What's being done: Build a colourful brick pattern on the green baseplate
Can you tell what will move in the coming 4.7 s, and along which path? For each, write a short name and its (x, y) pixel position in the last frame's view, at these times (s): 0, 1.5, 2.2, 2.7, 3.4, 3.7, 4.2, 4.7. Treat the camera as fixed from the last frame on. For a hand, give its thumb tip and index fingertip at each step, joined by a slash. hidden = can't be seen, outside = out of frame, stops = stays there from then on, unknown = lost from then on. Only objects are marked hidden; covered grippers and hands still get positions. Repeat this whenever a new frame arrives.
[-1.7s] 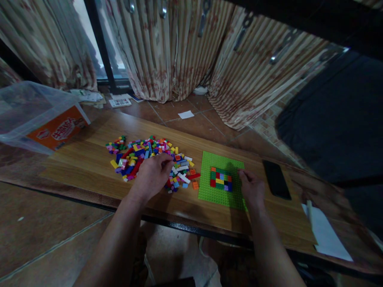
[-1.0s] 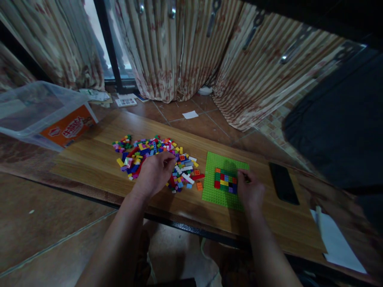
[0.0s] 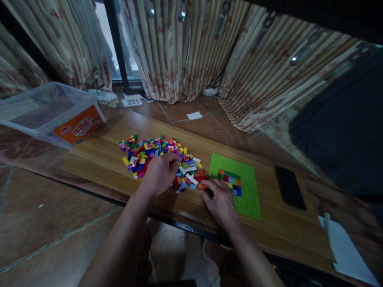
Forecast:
small orange brick: (202, 187) (200, 184) (237, 176) stops
right hand: (201, 190)/(200, 184) (202, 187)/(198, 181) (240, 178)/(236, 174) (239, 176)/(236, 175) (238, 176)/(236, 175) (258, 172)/(257, 168) (207, 185)/(205, 181) (194, 190)/(190, 186)

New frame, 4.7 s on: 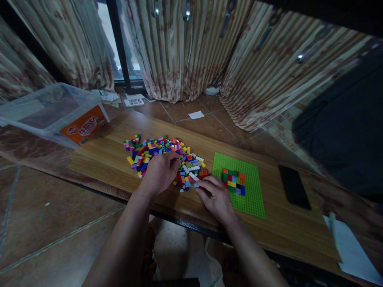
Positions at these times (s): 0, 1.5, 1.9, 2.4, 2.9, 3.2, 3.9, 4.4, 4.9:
small light blue brick: (196, 186) (236, 173) stops
left hand: (179, 160)/(182, 161) (181, 161)/(183, 162) (182, 162)/(184, 161) (184, 163)/(185, 163) (183, 163)/(184, 163) (184, 163)/(185, 163) (183, 161)/(183, 160) (181, 161)/(183, 162) (191, 168)/(191, 167)
right hand: (198, 188)/(194, 185) (240, 171)/(235, 172) (239, 172)/(234, 172) (239, 172)/(234, 172) (240, 172)/(235, 172) (239, 173)/(235, 172) (260, 170)/(251, 168) (199, 184)/(199, 179) (200, 183)/(196, 179)

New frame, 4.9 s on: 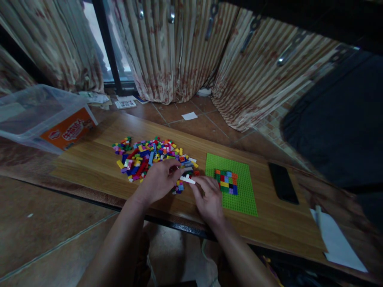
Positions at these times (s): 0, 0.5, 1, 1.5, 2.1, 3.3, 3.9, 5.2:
long white brick: (187, 180) (189, 185) (188, 188) (240, 182) (236, 181) (237, 185) (236, 184) hidden
left hand: (182, 170)/(184, 169) (189, 181)/(193, 185) (184, 167)/(188, 168) (185, 169)/(189, 171) (184, 169)/(187, 170) (183, 168)/(186, 169) (183, 168)/(186, 168) (176, 166)/(181, 167)
right hand: (192, 184)/(189, 181) (191, 187)/(190, 182) (196, 189)/(194, 186) (247, 184)/(246, 183) (235, 182)/(237, 184) (237, 179)/(236, 184) (237, 179)/(236, 185) (234, 176)/(228, 178)

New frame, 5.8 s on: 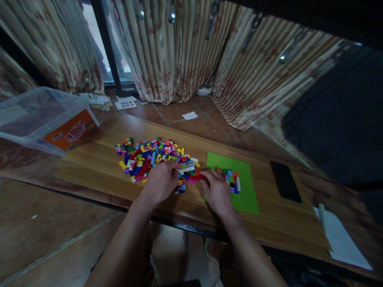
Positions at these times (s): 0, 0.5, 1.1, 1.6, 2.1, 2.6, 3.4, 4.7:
long red brick: (197, 177) (214, 174) (209, 177) (209, 183) (238, 185) (236, 182) stops
left hand: (176, 170)/(182, 169) (180, 173)/(187, 174) (212, 180)/(212, 187) (208, 188)/(209, 194) (205, 181)/(206, 187) (207, 184)/(207, 188) (206, 182)/(208, 187) (194, 171)/(197, 173)
right hand: (203, 179)/(198, 173) (216, 180)/(213, 174) (211, 187)/(209, 178) (205, 193)/(207, 174) (236, 192)/(238, 178) (235, 189)/(236, 175) (235, 175)/(237, 181) (252, 168)/(250, 176)

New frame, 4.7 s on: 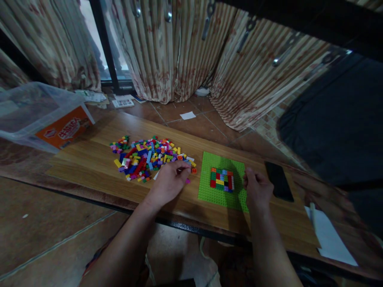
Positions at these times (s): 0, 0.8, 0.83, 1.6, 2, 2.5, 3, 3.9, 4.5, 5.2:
long grey brick: (184, 168) (184, 168) (184, 168) (184, 168) (184, 168) (184, 168) (184, 168) (184, 168) (188, 166) (219, 169)
left hand: (190, 170)/(193, 172) (169, 155)/(172, 154) (169, 155)/(173, 155) (176, 159)/(180, 159) (175, 159)/(179, 159) (171, 157)/(175, 156) (173, 166)/(178, 165) (176, 169)/(180, 167) stops
right hand: (247, 168)/(245, 176) (188, 183)/(185, 179) (188, 183)/(185, 180) (194, 181)/(187, 178) (192, 181)/(187, 180) (191, 182)/(186, 179) (197, 176)/(191, 170) (188, 171)/(185, 169) (192, 169)/(189, 166) (223, 168)/(221, 168)

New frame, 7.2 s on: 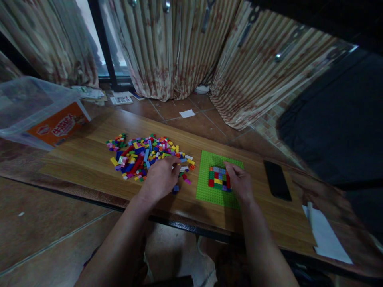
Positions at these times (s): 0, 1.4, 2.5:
left hand: (179, 166)/(182, 165) (163, 158)/(166, 159) (160, 159)/(163, 159)
right hand: (229, 166)/(225, 166) (187, 182)/(185, 178) (186, 171)/(183, 168)

